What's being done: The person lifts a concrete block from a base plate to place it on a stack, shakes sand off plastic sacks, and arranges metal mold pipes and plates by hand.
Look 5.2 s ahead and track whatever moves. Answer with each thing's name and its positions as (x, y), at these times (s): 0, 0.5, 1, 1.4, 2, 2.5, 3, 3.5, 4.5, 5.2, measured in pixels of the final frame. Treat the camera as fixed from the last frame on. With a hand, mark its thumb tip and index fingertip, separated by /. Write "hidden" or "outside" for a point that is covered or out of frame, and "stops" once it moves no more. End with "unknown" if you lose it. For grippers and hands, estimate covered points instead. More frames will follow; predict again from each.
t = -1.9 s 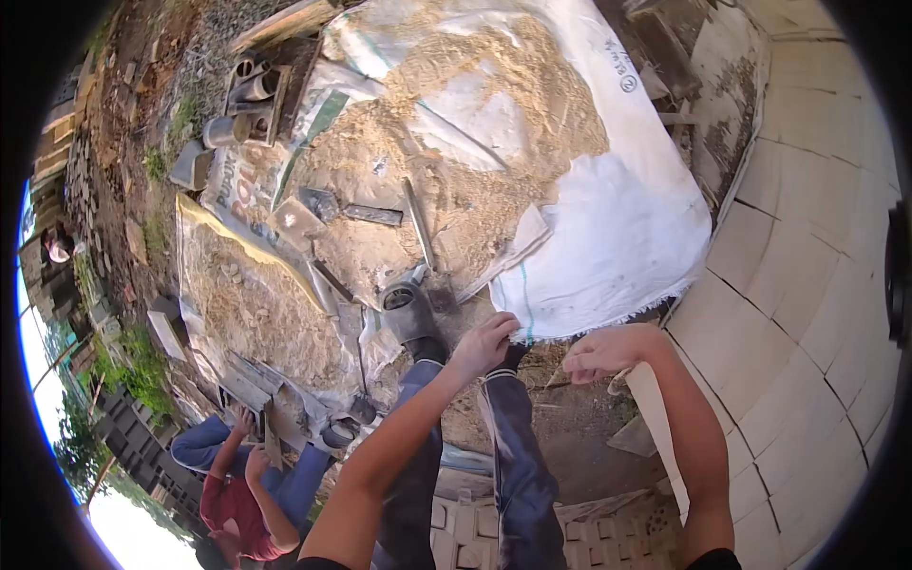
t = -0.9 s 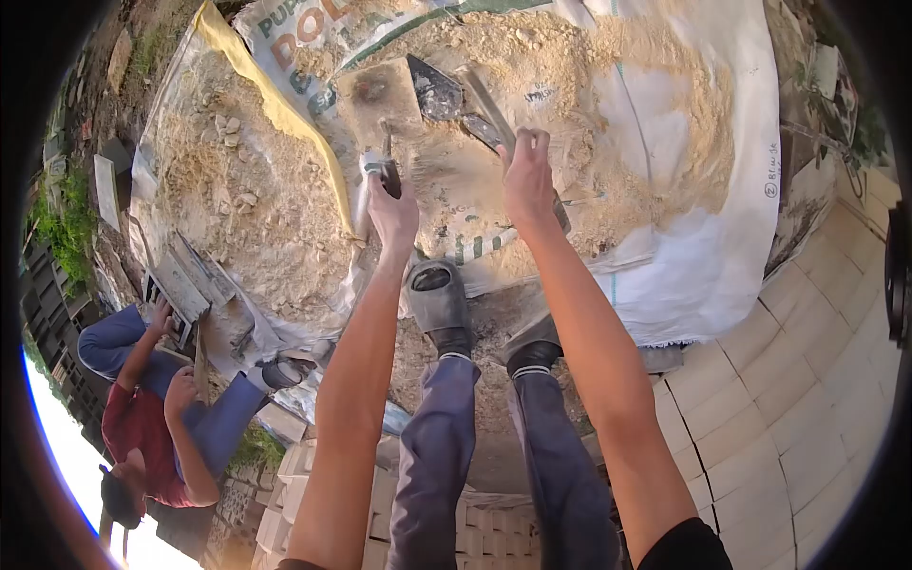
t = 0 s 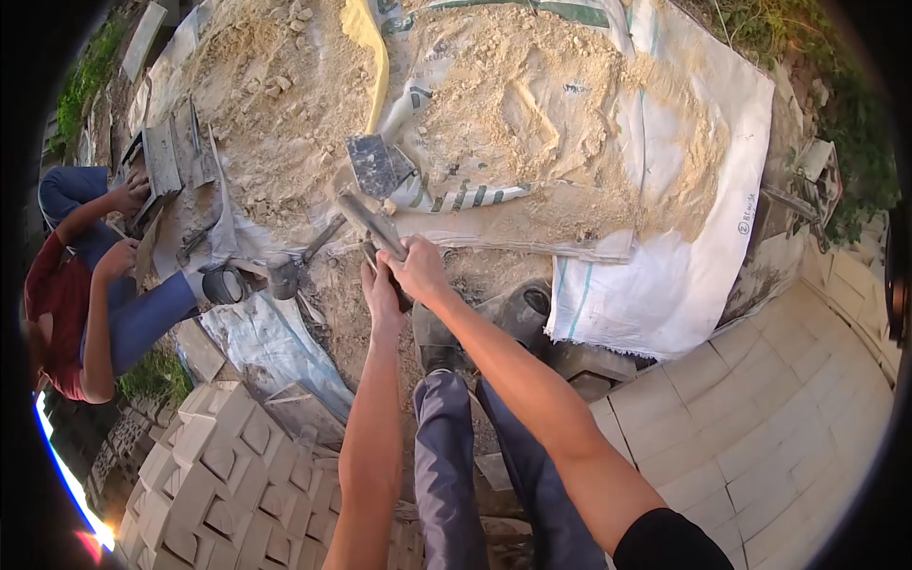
white woven sack with teal stripes: (677, 199) (677, 199) (677, 199) (677, 199) (677, 199) (677, 199) (677, 199) (677, 199) (654, 140) (655, 138)
printed dolomite fertilizer sack: (506, 114) (506, 114) (510, 120) (516, 104) (495, 90) (520, 65) (533, 61) (539, 78) (506, 55) (502, 47)
square-bladed trowel: (359, 217) (309, 254) (309, 254) (309, 254) (309, 254) (309, 254) hidden hidden hidden hidden
long metal bar: (373, 229) (365, 275) (365, 275) (365, 275) (365, 275) (365, 275) (365, 275) hidden hidden hidden
dark metal scraper plate: (373, 165) (336, 205) (336, 205) (336, 205) (336, 205) hidden hidden hidden hidden hidden
narrow dark metal plate: (398, 171) (380, 178) (380, 178) (380, 178) (380, 178) hidden hidden hidden hidden hidden
left hand: (382, 257)/(381, 253) (330, 290)/(321, 287) (402, 204)/(395, 208) (405, 243)/(397, 246) (361, 225)/(365, 240) (338, 124)/(339, 155) (333, 177)/(319, 187) (429, 229)/(424, 219) (576, 83)/(566, 80) (638, 6)/outside
right hand: (383, 255)/(402, 253) (372, 297)/(371, 284) (626, 222)/(648, 216) (628, 233)/(631, 221) (664, 170)/(649, 155) (732, 209)/(733, 208) (714, 224)/(719, 200) (656, 279)/(669, 268) (704, 247)/(703, 244) (714, 252)/(716, 246)

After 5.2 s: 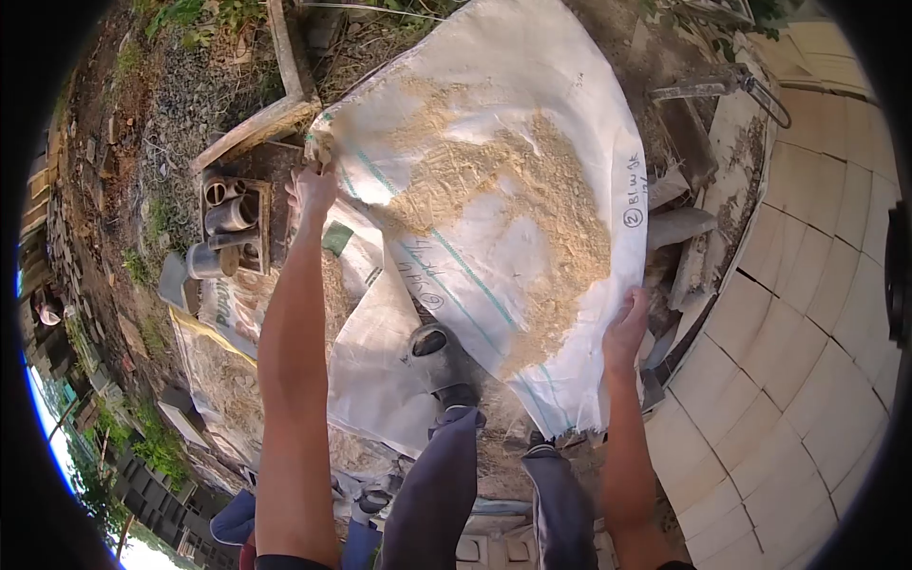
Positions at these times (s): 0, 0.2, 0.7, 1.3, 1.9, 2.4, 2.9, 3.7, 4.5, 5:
white woven sack with teal stripes: (499, 214) (526, 237) (603, 300) (595, 311) (600, 417) (402, 534) (416, 416) (441, 563) outside outside
left hand: (333, 163)/(313, 167) (373, 169)/(364, 154) (628, 309)/(592, 291) (394, 379)/(358, 391) (546, 419)/(537, 403) (383, 542)/(412, 491) (508, 464)/(454, 461) outside outside unknown
right hand: (633, 302)/(630, 293) (668, 320)/(665, 310) (668, 355)/(674, 338) (621, 315)/(625, 305) (664, 442)/(654, 425) outside (496, 429)/(496, 386) (611, 554)/(634, 526) unknown

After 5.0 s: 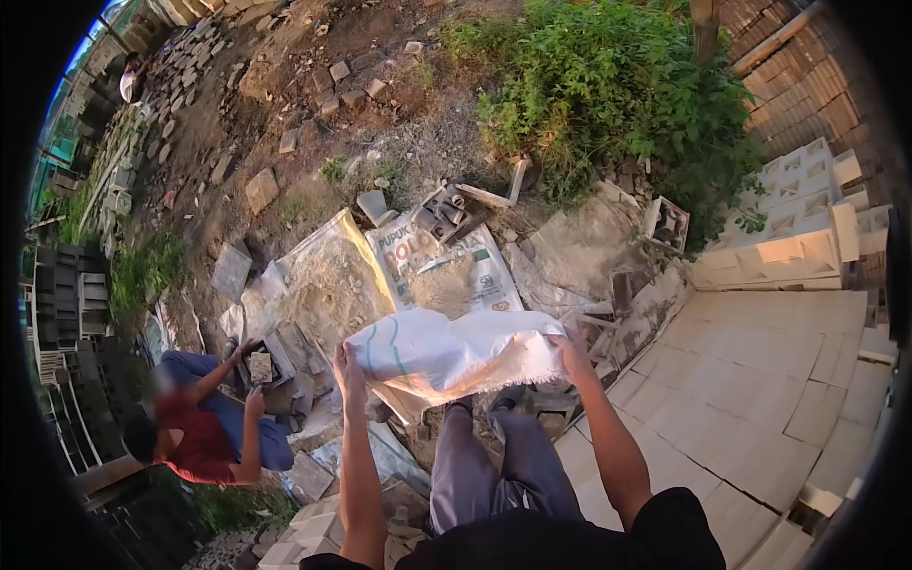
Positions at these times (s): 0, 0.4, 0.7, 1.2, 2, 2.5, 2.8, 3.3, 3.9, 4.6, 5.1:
white woven sack with teal stripes: (453, 353) (439, 361) (439, 352) (434, 339) (424, 327) (478, 344) (509, 308) (574, 220) (538, 282) (526, 303) (549, 295)
printed dolomite fertilizer sack: (442, 278) (442, 278) (442, 278) (442, 278) (442, 278) (442, 278) (442, 278) (442, 278) (442, 278) (442, 278) (518, 298)
left hand: (346, 342)/(357, 347) (339, 355)/(348, 345) (339, 364)/(345, 352) (325, 354)/(334, 343) (311, 313)/(322, 316) (391, 322)/(398, 319) (475, 254)/(473, 244) (578, 163)/(578, 166) (518, 286)/(513, 276) (478, 341)/(475, 336) (535, 349)/(540, 346)
right hand: (552, 337)/(546, 334) (554, 361)/(541, 363) (563, 371)/(549, 368) (568, 350)/(564, 345) (548, 353)/(555, 352) (609, 354)/(604, 343) (682, 323)/(678, 315) (722, 214)/(716, 215) (645, 331)/(650, 327) (567, 356)/(576, 345) (535, 333)/(541, 324)

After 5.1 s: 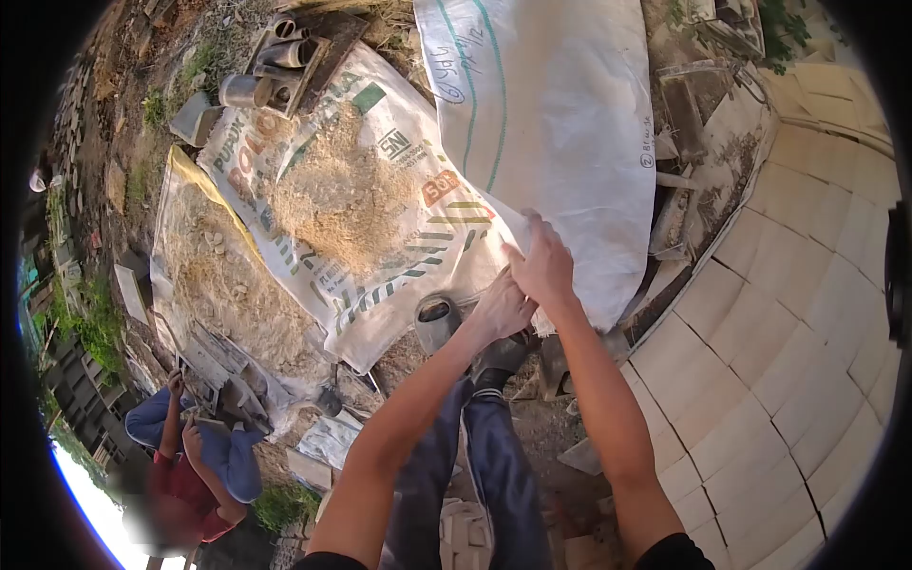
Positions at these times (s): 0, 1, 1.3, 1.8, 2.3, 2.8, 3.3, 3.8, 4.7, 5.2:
white woven sack with teal stripes: (549, 135) (559, 131) (559, 131) (559, 131) (559, 131) (559, 131) (569, 108) (554, 85) (540, 72) (540, 72)
printed dolomite fertilizer sack: (349, 199) (321, 227) (350, 214) (363, 203) (352, 203) (352, 203) (350, 200) (348, 195) (337, 182) (337, 182)
left hand: (527, 285)/(539, 274) (341, 287)/(335, 280) (452, 283)/(448, 248) (460, 289)/(457, 278) (464, 217)/(465, 216) (407, 83)/(398, 88) (388, 86)/(381, 98) (387, 85)/(387, 96) (458, 216)/(463, 232) (421, 286)/(423, 283)
right hand: (517, 244)/(529, 216) (431, 278)/(424, 256) (488, 264)/(479, 250) (531, 288)/(550, 277) (555, 207)/(563, 193) (512, 55)/(517, 53) (424, 51)/(421, 44) (387, 39)/(381, 34) (575, 206)/(578, 209) (539, 250)/(546, 235)

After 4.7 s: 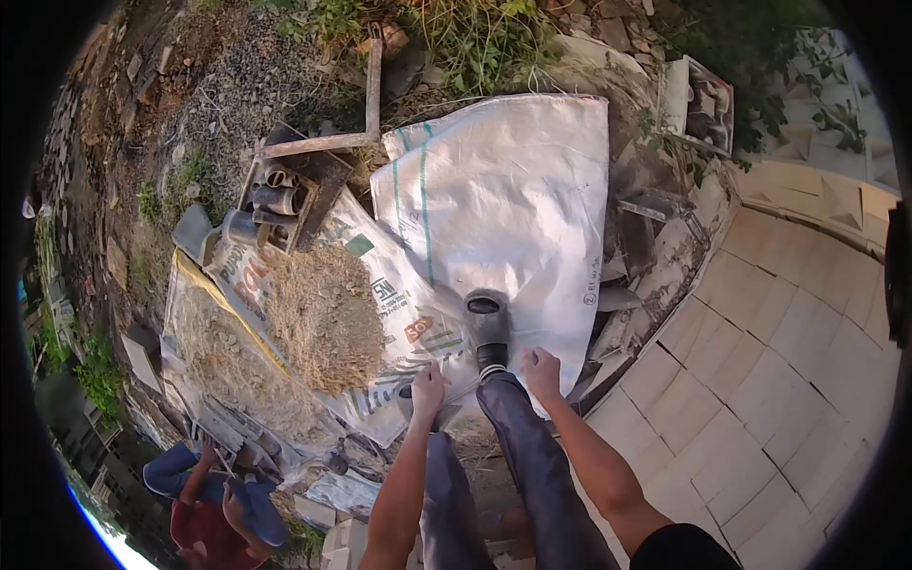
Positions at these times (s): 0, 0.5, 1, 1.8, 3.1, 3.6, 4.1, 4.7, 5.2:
large metal mold pipe with crossbar: (244, 228) (244, 228) (244, 228) (250, 229) (222, 283) stops
large dark metal mold pipe: (278, 199) (278, 199) (278, 199) (271, 203) (234, 266) (234, 266) (224, 273) (240, 259) (240, 259)
medium metal mold pipe: (276, 177) (276, 177) (276, 177) (276, 177) (276, 177) (276, 177) (252, 220) (264, 321) (264, 321)
thin metal mold pipe: (274, 218) (274, 218) (274, 218) (274, 218) (273, 234) (266, 279) stops
square mold plate with round holes: (282, 214) (282, 214) (282, 214) (282, 214) (282, 214) (282, 214) (282, 214) (273, 204) (254, 214)
dark rectangular base board: (316, 192) (316, 192) (316, 192) (316, 192) (316, 192) (316, 192) (316, 192) (327, 167) (304, 187)
left hand: (439, 367)/(442, 375) (416, 413)/(416, 409) (396, 378)/(397, 373) (240, 218)/(239, 226) (268, 238)/(268, 226) (261, 285)/(252, 283) (223, 269)/(212, 267) (272, 232)/(279, 239) (249, 242)/(254, 245)
right hand: (523, 361)/(526, 362) (495, 397)/(500, 387) (451, 331)/(460, 311) (279, 218)/(278, 190) (262, 226)/(279, 220) (252, 267)/(249, 256) (254, 237)/(267, 227) (331, 162)/(351, 143) (310, 172)/(319, 174)

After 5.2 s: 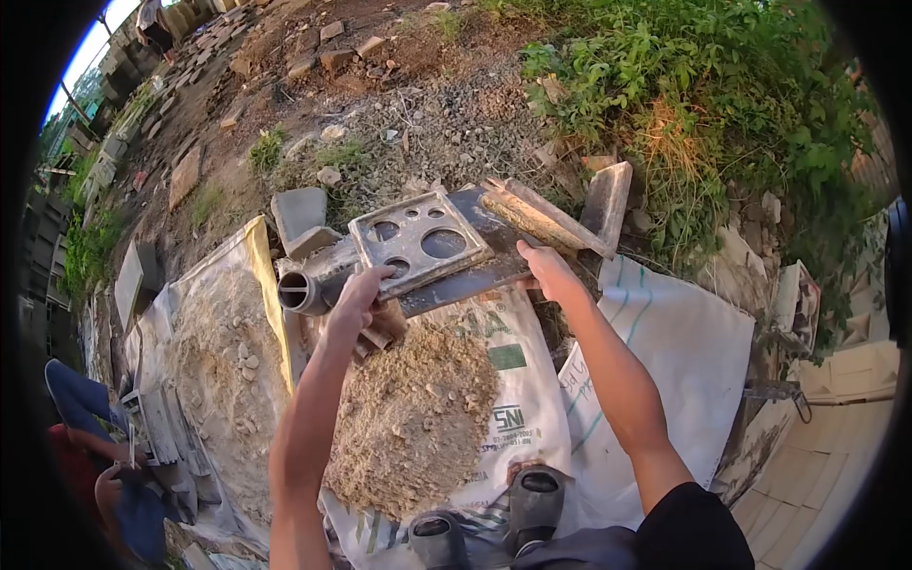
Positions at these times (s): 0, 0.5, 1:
square mold plate with round holes: (419, 242) (394, 327) (619, 497)
dark rectangular base board: (470, 259) (449, 355) (618, 521)
left hand: (387, 269)/(388, 278) (316, 352)/(325, 359) (540, 515)/(541, 511)
right hand: (519, 241)/(514, 253) (535, 350)/(515, 371) (696, 530)/(671, 534)

